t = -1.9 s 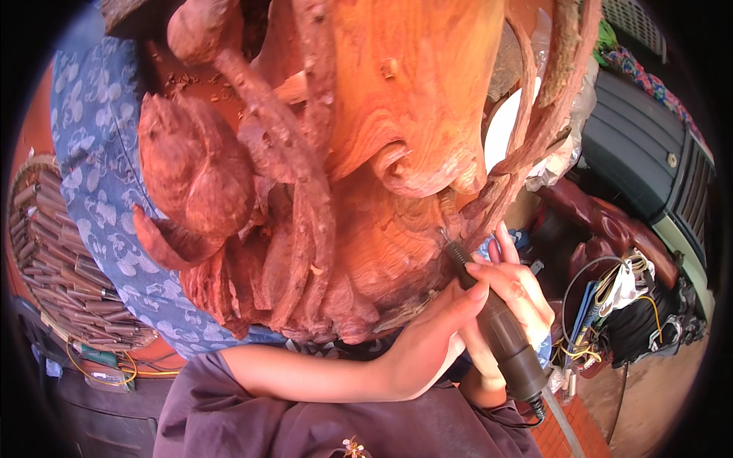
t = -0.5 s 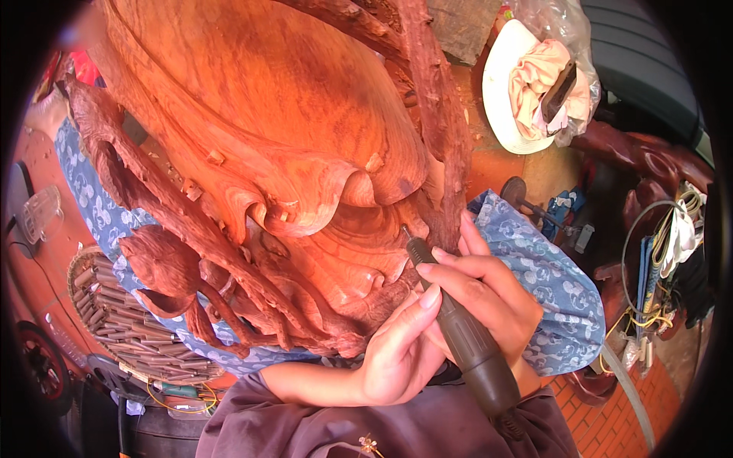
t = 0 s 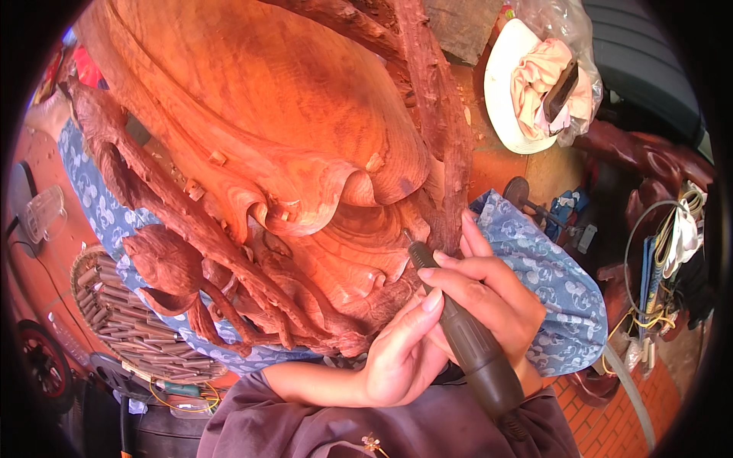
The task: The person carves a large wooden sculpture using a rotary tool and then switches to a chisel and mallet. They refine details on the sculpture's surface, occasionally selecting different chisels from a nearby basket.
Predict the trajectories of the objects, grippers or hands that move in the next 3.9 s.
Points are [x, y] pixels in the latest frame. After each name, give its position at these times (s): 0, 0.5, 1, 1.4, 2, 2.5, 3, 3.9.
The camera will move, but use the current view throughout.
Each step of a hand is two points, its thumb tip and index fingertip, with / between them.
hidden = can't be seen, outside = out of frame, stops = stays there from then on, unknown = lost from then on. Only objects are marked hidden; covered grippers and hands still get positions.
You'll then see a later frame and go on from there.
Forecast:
dark handheld rotary carving tool: [466, 333] [466, 337] [468, 346] [464, 404] [364, 436] [376, 384] [379, 365] [391, 360]
left hand: [414, 296]/[458, 280] [424, 301]/[464, 285] [427, 317]/[467, 292] [399, 341]/[408, 325] [372, 346]/[357, 334] [411, 341]/[375, 308] [410, 373]/[372, 299] [404, 344]/[377, 286]
right hand: [434, 298]/[429, 266] [436, 297]/[430, 272] [435, 308]/[430, 289] [421, 388]/[449, 370] outside [330, 440]/[357, 430] [337, 431]/[361, 414] [347, 420]/[375, 411]

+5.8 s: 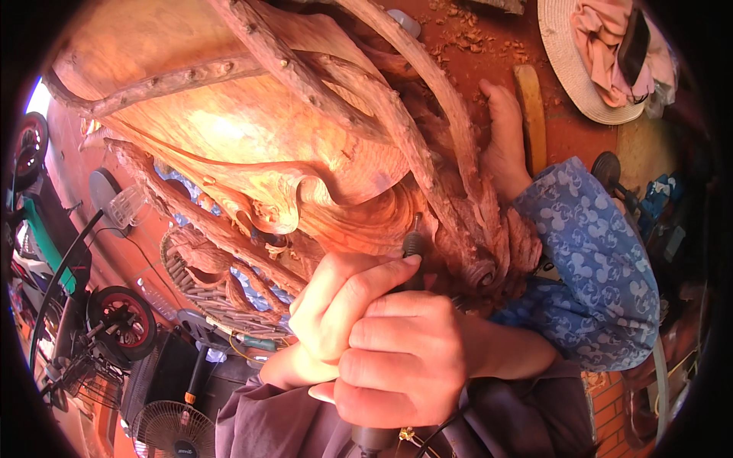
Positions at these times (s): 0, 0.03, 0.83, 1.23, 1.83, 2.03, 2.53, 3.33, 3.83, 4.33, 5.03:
dark handheld rotary carving tool: [392, 340] [392, 337] [395, 340] [394, 317] [383, 345] [376, 356] [380, 346] [372, 352] stops
left hand: [403, 319]/[394, 253] [403, 316]/[395, 252] [404, 316]/[397, 257] [406, 289]/[397, 232] [402, 331]/[388, 269] [395, 330]/[382, 278] [399, 322]/[384, 273] [393, 342]/[377, 280] [390, 324]/[374, 282] [383, 348]/[371, 283] [386, 339]/[377, 282]
right hand: [355, 382]/[366, 378] [354, 379]/[365, 375] [356, 384]/[367, 381] [356, 364]/[362, 359] [346, 387]/[359, 385] [338, 398]/[352, 393] [335, 392]/[353, 386] [334, 398]/[351, 392] [330, 397]/[346, 392] [328, 397]/[346, 392] [333, 395]/[348, 390]

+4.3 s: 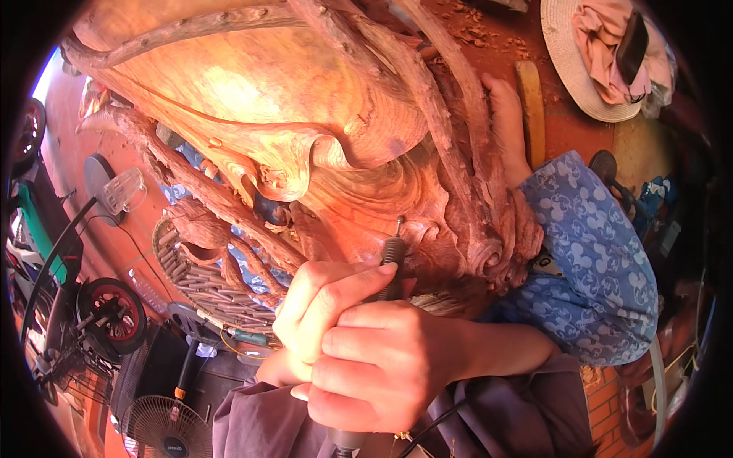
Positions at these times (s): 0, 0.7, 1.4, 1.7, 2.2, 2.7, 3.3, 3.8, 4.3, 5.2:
dark handheld rotary carving tool: [371, 340] [375, 341] [494, 387] [559, 386] [495, 354] [491, 346] [492, 340] [495, 337] [479, 339] [475, 332]
left hand: [388, 334]/[376, 266] [391, 325]/[383, 264] [462, 367]/[494, 351] [494, 389]/[515, 362] [479, 326]/[515, 344] [480, 306]/[514, 321] [469, 284]/[525, 275] [465, 286]/[522, 277] [461, 286]/[507, 288] [450, 286]/[498, 290]
right hand: [328, 389]/[348, 382] [335, 386]/[351, 381] [459, 396]/[491, 366] [507, 398]/[565, 333] [454, 305]/[490, 275] [457, 267]/[480, 259] [450, 274]/[482, 249] [465, 265]/[481, 256] [444, 274]/[466, 247] [436, 279]/[458, 244]

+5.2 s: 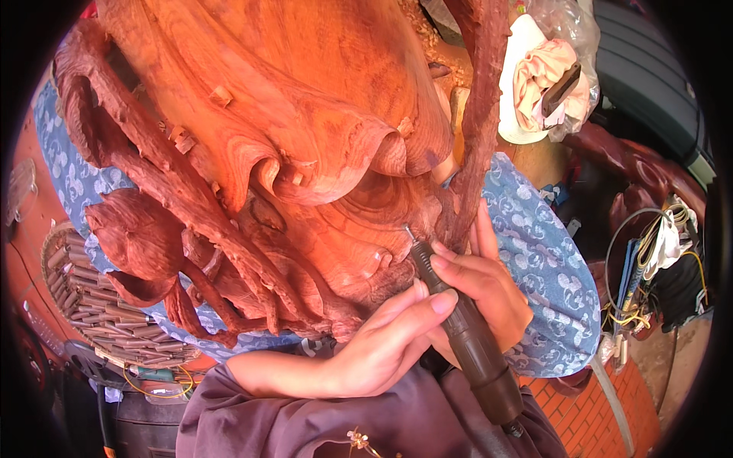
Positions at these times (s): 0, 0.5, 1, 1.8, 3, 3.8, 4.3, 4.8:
dark handheld rotary carving tool: [467, 332] [469, 327] [469, 326] [469, 324] [448, 324] [447, 330] [443, 329] [449, 331]
left hand: [433, 297]/[468, 293] [435, 292]/[470, 295] [434, 290]/[469, 290] [434, 294]/[468, 283] [415, 274]/[452, 271] [406, 281]/[452, 277] [413, 278]/[453, 265] [417, 281]/[456, 274]
right hand: [422, 292]/[439, 256] [434, 289]/[437, 256] [432, 291]/[439, 254] [433, 288]/[437, 254] [422, 278]/[436, 247] [421, 276]/[431, 250] [426, 272]/[428, 252] [423, 280]/[428, 255]

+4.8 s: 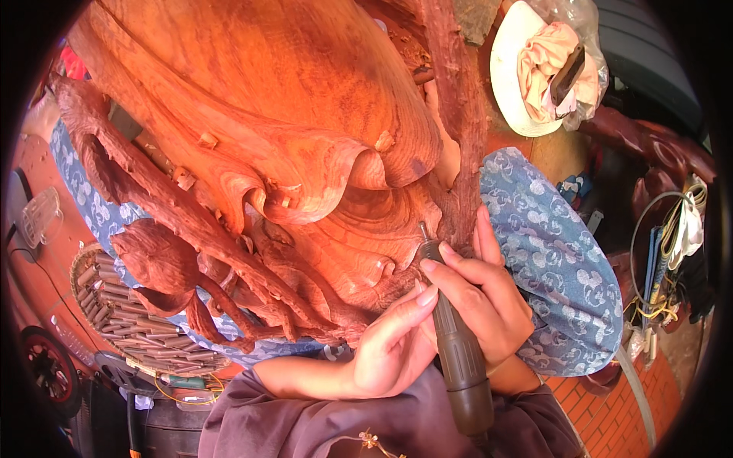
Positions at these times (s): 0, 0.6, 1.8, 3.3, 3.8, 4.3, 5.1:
dark handheld rotary carving tool: [456, 337] [498, 357] [481, 336] [465, 334] [464, 324] [459, 324] [482, 362]
left hand: [423, 288]/[463, 279] [468, 348]/[497, 313] [428, 304]/[471, 297] [425, 284]/[463, 287] [422, 275]/[463, 277] [416, 273]/[463, 272] [447, 346]/[473, 319]
right hand: [428, 287]/[430, 262] [461, 320]/[472, 299] [438, 289]/[453, 265] [439, 283]/[445, 262] [443, 278]/[444, 254] [438, 278]/[441, 253] [443, 345]/[458, 313]

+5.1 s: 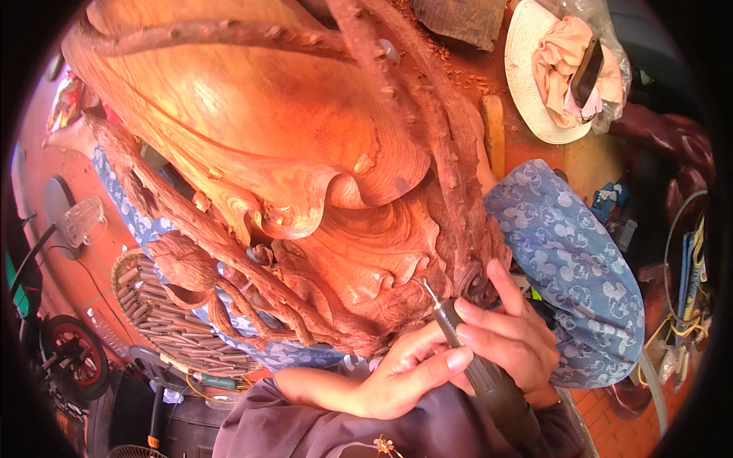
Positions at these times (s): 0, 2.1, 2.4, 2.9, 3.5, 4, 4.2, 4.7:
dark handheld rotary carving tool: [486, 376] [463, 387] [453, 401] [401, 418] [369, 397] [415, 416] [420, 413] [444, 428]
left hand: [452, 356]/[482, 332] [431, 371]/[453, 353] [405, 391]/[437, 373] [336, 414]/[374, 395] [329, 424]/[358, 389] [367, 423]/[396, 397] [374, 415]/[404, 391] [419, 428]/[442, 401]
right hand: [448, 355]/[461, 323] [440, 410]/[456, 379] [449, 393]/[451, 385] [591, 356]/[592, 354] [492, 313]/[500, 317] [481, 305]/[494, 304] [500, 308]/[507, 308] [487, 444]/[505, 398]

